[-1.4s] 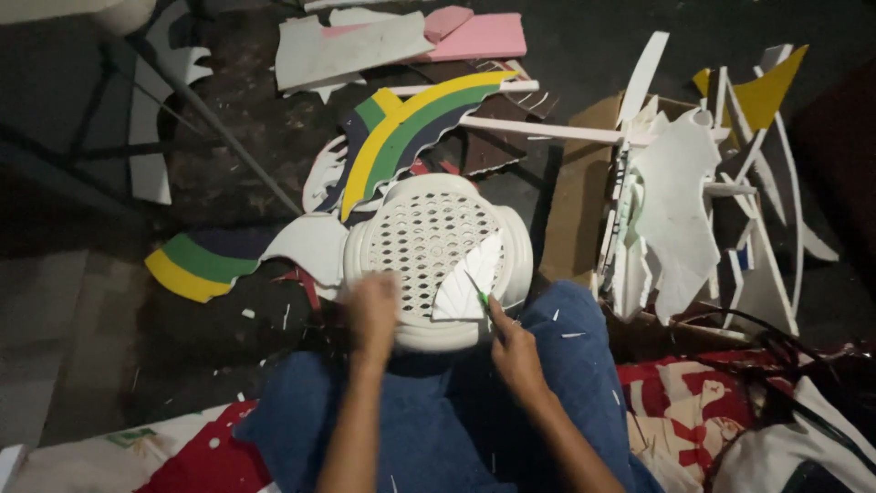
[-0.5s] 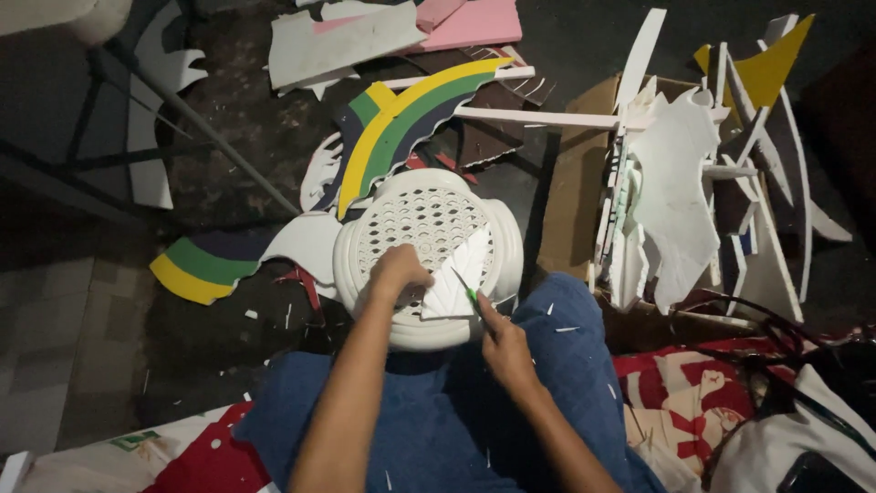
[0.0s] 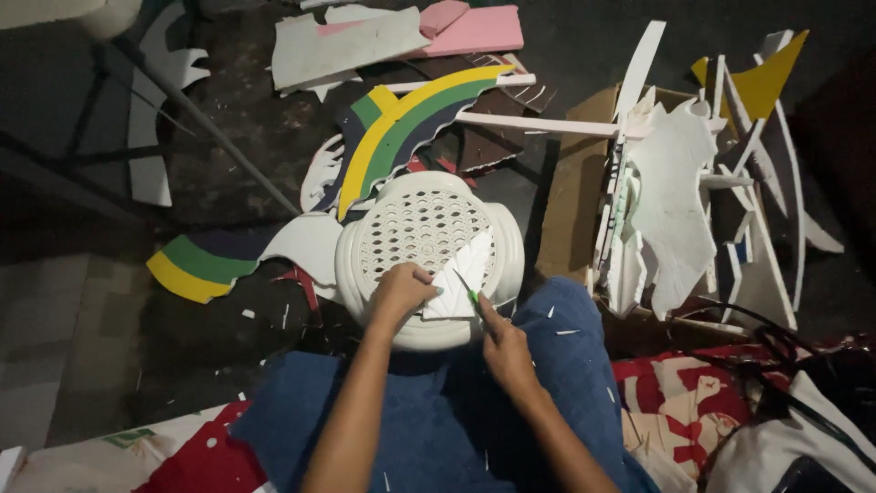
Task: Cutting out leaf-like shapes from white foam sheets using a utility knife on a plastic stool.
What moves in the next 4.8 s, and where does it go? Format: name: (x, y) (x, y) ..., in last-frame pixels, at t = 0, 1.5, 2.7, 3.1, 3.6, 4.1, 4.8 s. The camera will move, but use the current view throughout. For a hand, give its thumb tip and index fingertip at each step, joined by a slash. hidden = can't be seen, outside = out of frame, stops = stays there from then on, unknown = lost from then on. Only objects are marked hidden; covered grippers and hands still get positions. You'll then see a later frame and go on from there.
green utility knife: (472, 294) (471, 279) (476, 304) (475, 311) (478, 312) (477, 322) (482, 327)
broad white foam leaf: (460, 281) (431, 274) (318, 346) outside outside stops
left hand: (430, 295)/(429, 284) (418, 307)/(419, 297) (312, 375)/(307, 354) outside outside outside outside
right hand: (491, 334)/(478, 294) (457, 301)/(463, 307) (477, 327)/(471, 323) (473, 332)/(470, 333) (479, 338)/(472, 328) (477, 345)/(471, 338) (482, 349)/(475, 344)

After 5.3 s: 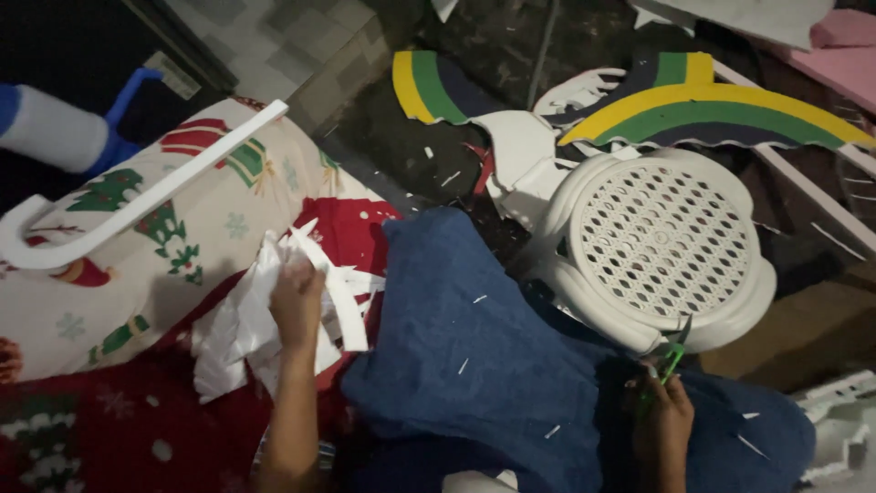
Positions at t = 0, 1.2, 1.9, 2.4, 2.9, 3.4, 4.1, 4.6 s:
green utility knife: (672, 360) (672, 352) (802, 428) outside outside (827, 409) (702, 356) (700, 354)
narrow curved white foam leaf: (337, 288) (364, 300) (386, 249) (417, 238) (443, 229) (467, 238) (653, 277) (657, 289)
large irregular white foam sheet: outside outside outside outside outside outside (740, 254) (732, 249)
left hand: (321, 274)/(312, 273) (309, 329)/(310, 315) (403, 297)/(388, 269) unknown
right hand: (652, 373)/(648, 363) (653, 370)/(647, 363) (762, 437)/(763, 427) outside outside (778, 401)/(769, 400) (658, 348)/(690, 343) (655, 351)/(688, 343)

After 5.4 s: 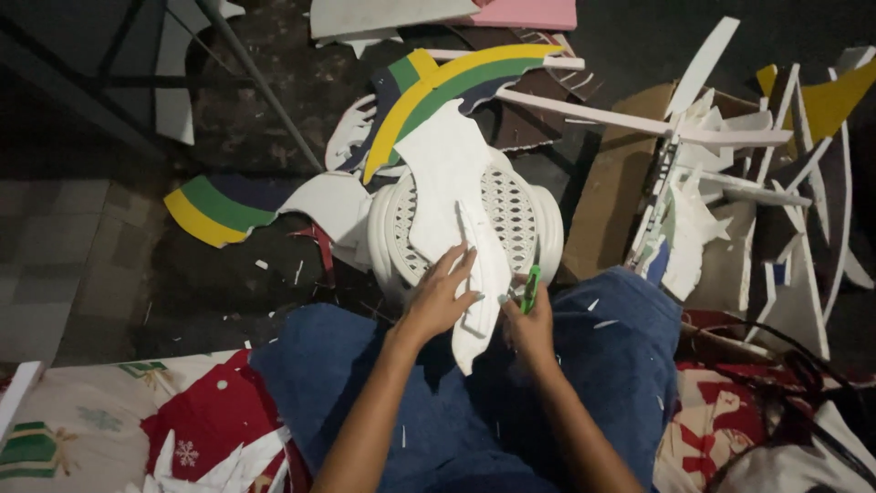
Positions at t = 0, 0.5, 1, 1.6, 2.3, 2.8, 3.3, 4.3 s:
green utility knife: (531, 286) (509, 256) (512, 258) (507, 261) (479, 211) (479, 215) (482, 222) (483, 233)
narrow curved white foam leaf: (478, 268) (478, 243) (480, 250) (474, 254) stops
left hand: (476, 294)/(476, 251) (480, 279)/(477, 239) (477, 287)/(476, 246) (475, 288)/(478, 227) (469, 288)/(472, 223) (465, 288)/(463, 213) (462, 287)/(467, 222) (466, 288)/(469, 225)
right hand: (503, 300)/(519, 276) (493, 286)/(498, 262) (494, 287)/(497, 265) (494, 288)/(495, 265) (496, 230)/(482, 219) (496, 234)/(480, 220) (502, 242)/(485, 230) (498, 248)/(487, 239)

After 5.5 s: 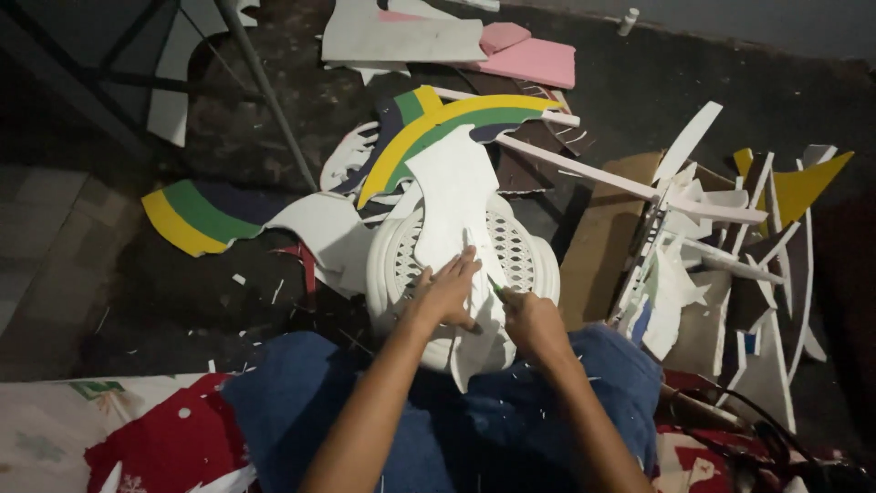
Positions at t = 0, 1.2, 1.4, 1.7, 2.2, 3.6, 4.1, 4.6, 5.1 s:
green utility knife: (498, 292) (501, 317) (499, 316) (498, 322) (496, 332) (491, 356) (491, 370) (487, 379) (487, 389)
right hand: (512, 313)/(500, 298) (507, 335)/(503, 317) (508, 346)/(503, 322) (507, 352)/(501, 329) (503, 361)/(498, 340) (495, 393)/(496, 364) (493, 428)/(495, 373) (487, 436)/(497, 386) (488, 456)/(498, 397)

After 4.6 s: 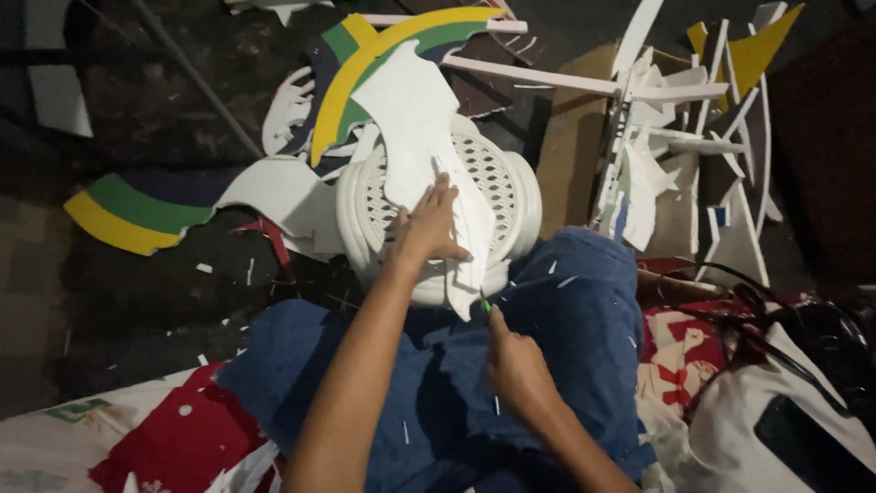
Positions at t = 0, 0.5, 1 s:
right hand: (497, 358)/(496, 310) (501, 376)/(499, 321) (521, 346)/(496, 306)

